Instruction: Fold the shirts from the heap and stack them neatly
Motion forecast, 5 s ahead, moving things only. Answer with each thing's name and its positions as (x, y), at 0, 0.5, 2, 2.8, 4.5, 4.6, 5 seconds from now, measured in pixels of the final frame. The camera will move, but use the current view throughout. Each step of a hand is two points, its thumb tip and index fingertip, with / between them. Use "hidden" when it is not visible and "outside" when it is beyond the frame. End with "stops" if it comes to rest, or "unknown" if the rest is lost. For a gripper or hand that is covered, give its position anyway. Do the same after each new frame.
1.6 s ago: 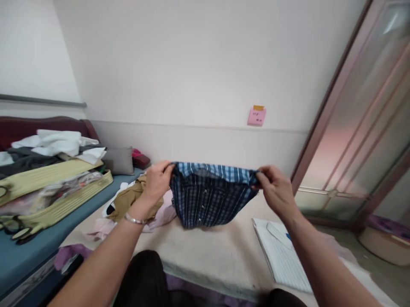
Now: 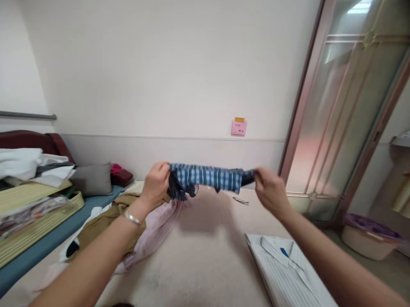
blue plaid shirt: (208, 177) (204, 228) (204, 220) (203, 221) (203, 221) (203, 221) (203, 224)
pale pink shirt: (156, 229) (156, 229) (156, 229) (160, 205) (156, 215) stops
left hand: (169, 170)/(172, 171) (173, 259)/(172, 264) (173, 208)/(174, 204) (171, 201)/(171, 202) (151, 193)/(151, 192) (143, 189)/(141, 187) (180, 197)/(176, 201)
right hand: (256, 175)/(251, 174) (252, 263)/(245, 263) (220, 253)/(219, 258) stops

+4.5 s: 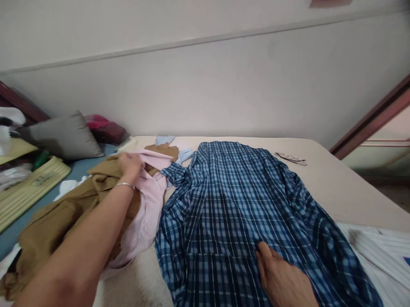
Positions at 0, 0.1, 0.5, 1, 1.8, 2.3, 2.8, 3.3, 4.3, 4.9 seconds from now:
blue plaid shirt: (236, 213) (236, 213) (236, 216) (236, 211) (241, 233) (233, 221) (242, 242) (239, 240) (238, 257) (234, 242)
pale pink shirt: (150, 194) (147, 195) (145, 184) stops
left hand: (141, 157)/(141, 156) (124, 153)/(121, 150) (189, 160)/(183, 165) (170, 155)/(165, 155) (154, 261)/(162, 246) outside outside (152, 231)/(148, 228) (138, 210)/(132, 208) (148, 194)/(149, 196)
right hand: (262, 253)/(260, 255) (262, 253)/(260, 256) (262, 253)/(260, 256) (264, 254)/(261, 257) (267, 257)/(267, 258) outside unknown

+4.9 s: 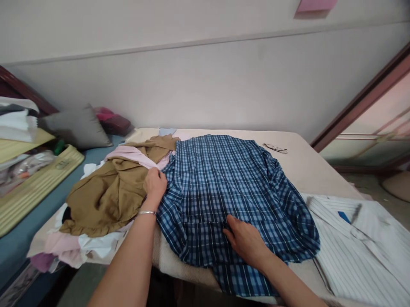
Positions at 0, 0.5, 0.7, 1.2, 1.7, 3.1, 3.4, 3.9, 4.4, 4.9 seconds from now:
blue plaid shirt: (224, 200) (227, 201) (229, 201) (229, 198) (228, 198) (239, 195) (234, 193) (235, 194) (234, 194) (238, 197)
left hand: (159, 173)/(160, 175) (160, 166)/(158, 169) (198, 181)/(198, 181) (179, 155)/(174, 154) (184, 150)/(183, 152) unknown
right hand: (228, 228)/(228, 227) (228, 229)/(229, 227) (231, 225)/(233, 221) (239, 201)/(237, 211) (244, 197)/(245, 203) (284, 177)/(291, 188) (272, 183)/(280, 193) (260, 189)/(267, 198) (257, 197)/(262, 203) (257, 201)/(259, 203)

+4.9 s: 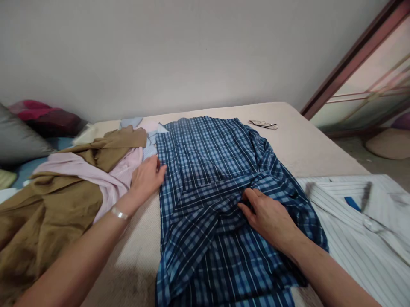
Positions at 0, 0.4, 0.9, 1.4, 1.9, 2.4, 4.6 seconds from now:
blue plaid shirt: (219, 200) (222, 211) (219, 212) (217, 215) (217, 215) (219, 213) (214, 213)
left hand: (164, 167)/(159, 166) (178, 303)/(176, 275) outside/(174, 303) (153, 272)/(154, 268) (150, 271)/(144, 262) (179, 300)/(179, 275) outside/(188, 269)
right hand: (243, 201)/(247, 204) (259, 188)/(252, 186) (274, 182)/(269, 168) (269, 182)/(269, 162) (270, 183)/(269, 164) (279, 177)/(286, 157) (257, 160)/(270, 137)

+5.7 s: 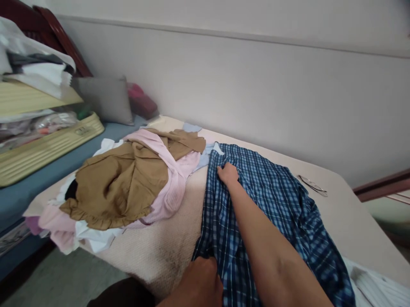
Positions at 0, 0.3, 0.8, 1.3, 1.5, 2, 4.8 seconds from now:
blue plaid shirt: (263, 217) (260, 216) (260, 220) (255, 233) (255, 234) (260, 236) (249, 228)
left hand: (215, 277)/(214, 277) (211, 279)/(212, 278) (209, 266)/(214, 255) (203, 254)/(198, 254) (201, 260)/(200, 258) (206, 295)/(203, 285) (312, 190)/(308, 189)
right hand: (220, 166)/(223, 168) (228, 160)/(226, 161) (214, 169)/(217, 163) (238, 179)/(241, 181) (241, 180)/(241, 181) (215, 190)/(218, 180) unknown

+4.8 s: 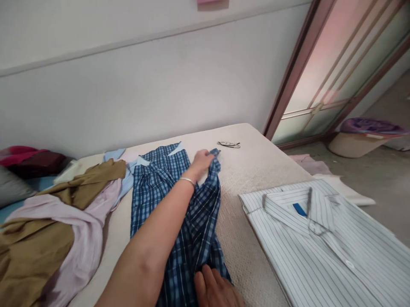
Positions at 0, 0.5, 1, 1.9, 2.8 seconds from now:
blue plaid shirt: (179, 229) (170, 230) (170, 235) (172, 243) (173, 243)
left hand: (212, 158)/(211, 159) (131, 187)/(139, 186) unknown

